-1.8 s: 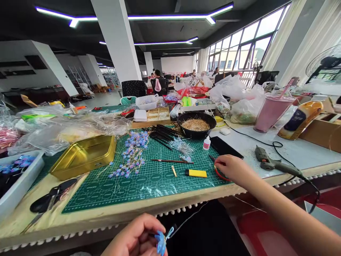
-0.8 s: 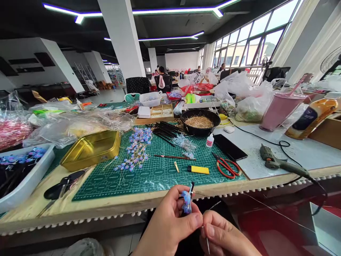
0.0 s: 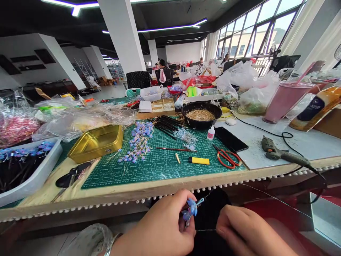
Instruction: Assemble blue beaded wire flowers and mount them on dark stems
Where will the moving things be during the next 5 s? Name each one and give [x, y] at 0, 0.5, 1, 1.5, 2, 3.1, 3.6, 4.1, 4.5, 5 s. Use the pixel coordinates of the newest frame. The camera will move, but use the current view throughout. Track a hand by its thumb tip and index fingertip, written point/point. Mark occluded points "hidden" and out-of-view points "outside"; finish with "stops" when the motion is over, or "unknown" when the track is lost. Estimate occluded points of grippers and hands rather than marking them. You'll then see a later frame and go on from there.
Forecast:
blue beaded flower on a dark stem: [191, 209] [200, 240] [201, 254] [201, 253] [201, 247] [197, 208] [199, 208] [198, 209] [198, 214] [196, 209]
thin light blue thread: [206, 230] [214, 208] [208, 235] [208, 237] [211, 236] [204, 206] [206, 207] [209, 210] [210, 216] [208, 209]
left hand: [191, 222]/[197, 209] outside/[196, 231] outside/[200, 236] outside/[201, 235] outside/[205, 243] [199, 203]/[203, 217] [200, 203]/[200, 212] [199, 205]/[198, 214] [202, 209]/[203, 222] [200, 205]/[199, 221]

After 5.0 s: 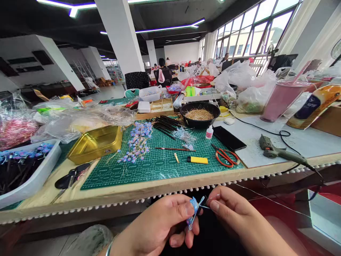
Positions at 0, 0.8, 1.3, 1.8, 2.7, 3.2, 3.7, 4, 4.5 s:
blue beaded flower on a dark stem: [194, 208] [206, 238] [196, 218] [194, 217] [209, 255] [199, 237] [191, 220] [190, 215] [191, 217]
thin light blue thread: [205, 207] [200, 216] [202, 220] [201, 219] [202, 229] [202, 224] [202, 219] [202, 217] [202, 221]
left hand: [197, 203]/[197, 219] [202, 243]/[204, 229] [193, 222]/[194, 205] [200, 220]/[200, 223] outside/[203, 252] unknown
right hand: [209, 199]/[213, 212] [195, 207]/[198, 217] unknown

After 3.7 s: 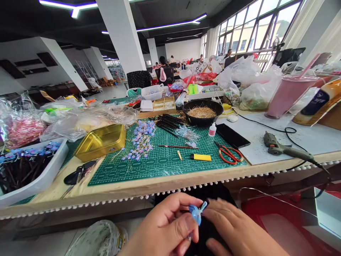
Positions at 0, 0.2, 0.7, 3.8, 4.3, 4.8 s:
thin light blue thread: [206, 213] [206, 211] [206, 214] [207, 224] [204, 223] [204, 215]
left hand: [199, 213]/[203, 208] [197, 207]/[201, 205] [199, 210]/[200, 214] [195, 210]/[199, 213] [196, 211]/[200, 213] [191, 206]/[188, 215]
right hand: [212, 227]/[204, 217] [213, 217]/[206, 216] [211, 217]/[207, 226] [234, 238]/[218, 232] unknown

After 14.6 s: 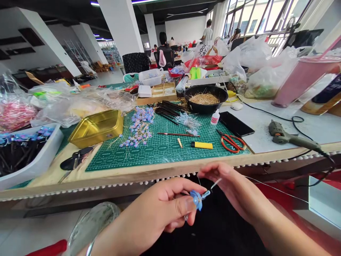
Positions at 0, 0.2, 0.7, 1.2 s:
blue beaded flower on a dark stem: [197, 199] [193, 192] stops
thin light blue thread: [199, 181] [199, 185] [199, 194] [202, 196]
left hand: [200, 198]/[206, 196] [196, 192]/[202, 189] [194, 191]/[199, 190] [194, 192]/[191, 195]
right hand: [220, 167]/[206, 174] [209, 193]/[202, 196] [203, 202]/[197, 206] [208, 202]/[200, 206]

